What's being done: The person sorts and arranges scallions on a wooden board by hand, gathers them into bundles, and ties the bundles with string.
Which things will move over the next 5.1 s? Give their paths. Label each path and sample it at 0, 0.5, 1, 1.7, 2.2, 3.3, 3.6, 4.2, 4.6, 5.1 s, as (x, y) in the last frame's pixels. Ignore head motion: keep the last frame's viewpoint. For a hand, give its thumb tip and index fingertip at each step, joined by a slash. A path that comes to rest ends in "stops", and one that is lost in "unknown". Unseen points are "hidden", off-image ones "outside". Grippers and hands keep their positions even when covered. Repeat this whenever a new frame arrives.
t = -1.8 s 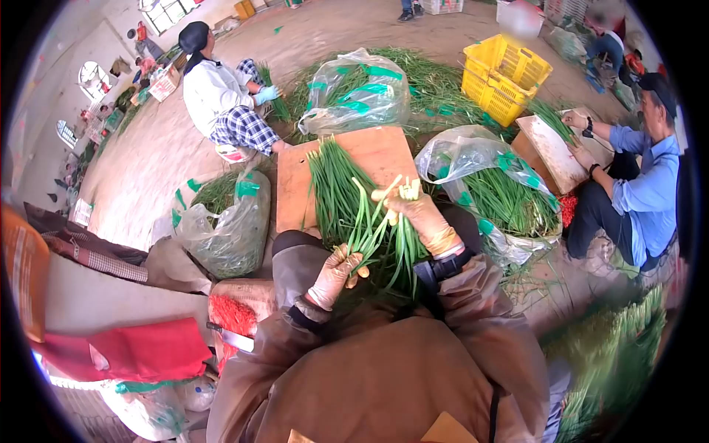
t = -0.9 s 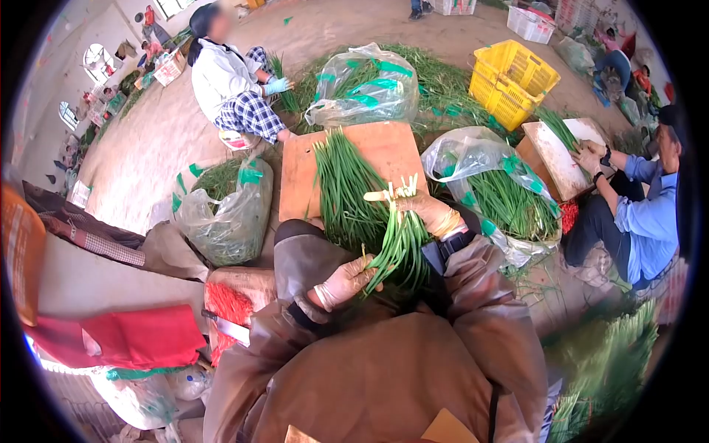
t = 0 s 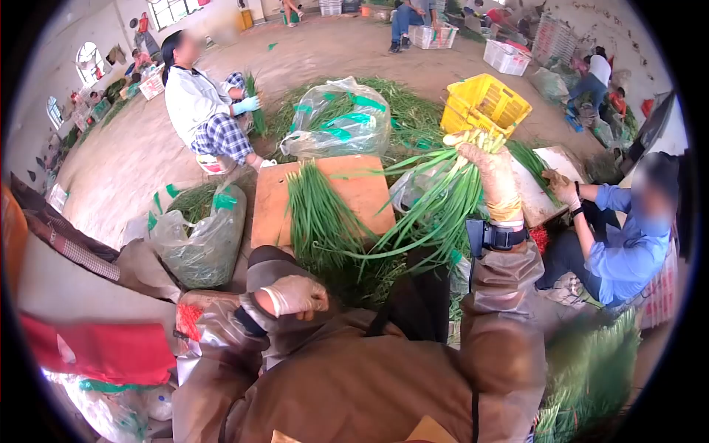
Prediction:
bunch of green scallions: (449, 199) (360, 258) (354, 284) (268, 218) (286, 240) (301, 194) (310, 192) (325, 216) hidden hidden
left hand: (325, 301)/(325, 303) (372, 237)/(378, 207) (354, 251)/(372, 251) (181, 205)/(183, 198) (345, 281)/(347, 269) (274, 193)/(282, 195) (289, 185)/(286, 184) (322, 204)/(313, 181) (324, 195)/(323, 181) (360, 222)/(363, 216)
right hand: (465, 143)/(455, 134) (346, 206)/(343, 187) (331, 234)/(328, 222) (430, 221)/(420, 220) (403, 231)/(395, 231) (295, 190)/(298, 191) (309, 189)/(321, 171) (365, 222)/(365, 211) (465, 257)/(472, 248) (463, 259)/(466, 254)

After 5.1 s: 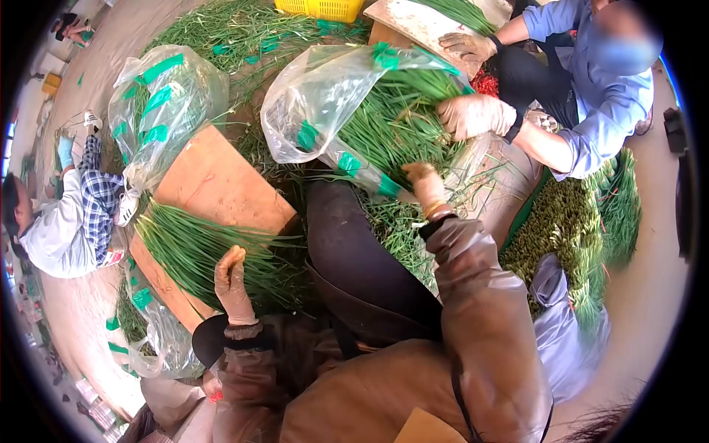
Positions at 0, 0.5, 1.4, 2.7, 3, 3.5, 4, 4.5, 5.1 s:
bunch of green scallions: hidden hidden (395, 138) (411, 94) (417, 104) (393, 201) (203, 198) (259, 274) (197, 172)
left hand: (242, 261)/(238, 250) (248, 259)/(246, 247) (259, 261)/(258, 249) (262, 291)/(261, 278) (292, 286)/(278, 262) (376, 217)/(383, 161) (207, 235)/(200, 216) (247, 265)/(261, 239) (265, 265)/(293, 234)
right hand: (404, 174)/(404, 164) (414, 172)/(423, 152) (415, 162)/(421, 144) (452, 137)/(465, 117) (448, 170)/(455, 146) (430, 214)/(428, 188) (424, 168)/(431, 157) (321, 294)/(304, 247) (176, 175)/(157, 171)

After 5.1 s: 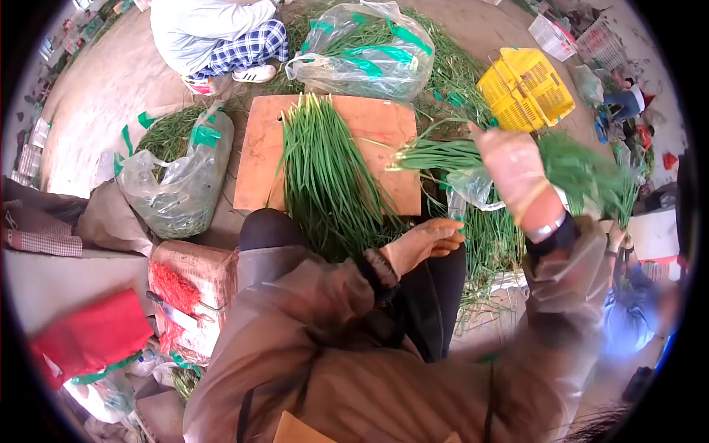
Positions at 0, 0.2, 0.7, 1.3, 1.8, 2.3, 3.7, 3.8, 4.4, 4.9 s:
bunch of green scallions: (504, 158) (474, 140) (390, 240) (324, 347) (314, 339) (320, 341) (327, 334) (324, 330) (332, 334) (334, 329)
left hand: (450, 224)/(460, 224) (419, 230)/(432, 233) (398, 220)/(405, 206) (308, 386)/(321, 359) (310, 377)/(317, 343) (316, 372)/(320, 346) (326, 364)/(326, 337) (322, 364)/(321, 335) (326, 364)/(322, 344) (323, 363)/(319, 336)
right hand: (488, 143)/(478, 126) (451, 141)/(448, 133) (425, 292)/(436, 255) (452, 212)/(435, 212) (361, 309)/(357, 275) (423, 264)/(413, 261) (355, 316)/(360, 299) (370, 313)/(364, 312) (403, 277)/(410, 272) (414, 277)/(414, 268)

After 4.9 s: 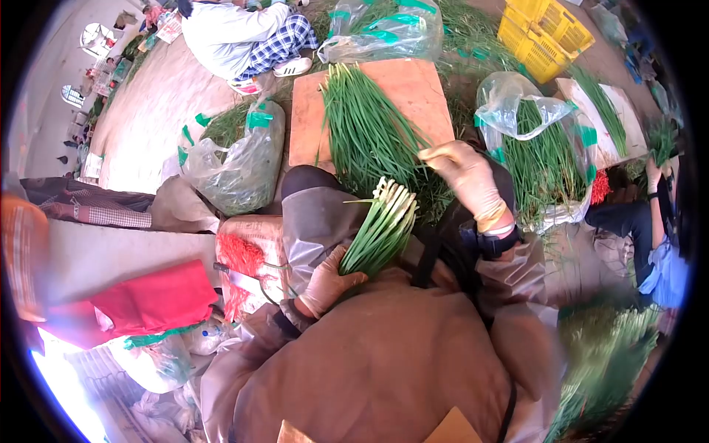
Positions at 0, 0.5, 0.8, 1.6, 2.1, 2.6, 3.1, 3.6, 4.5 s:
bunch of green scallions: (374, 238) (382, 242) (386, 241) (386, 238) (346, 232) (351, 241) (363, 241) (351, 236) (360, 238)
left hand: (365, 275)/(361, 247) (369, 278)/(365, 249) (372, 278)/(369, 250) (370, 276)/(370, 251) (327, 247)/(347, 248) (337, 253)/(350, 243) (343, 253)/(356, 241) (327, 244)/(343, 237) (356, 270)/(360, 242)
right hand: (432, 161)/(428, 151) (452, 171)/(453, 168) (410, 199)/(409, 173) (424, 182)/(424, 181) (433, 176)/(427, 171) (371, 221)/(374, 219) (381, 204)/(385, 193) (469, 165)/(469, 166) (419, 167)/(416, 174)

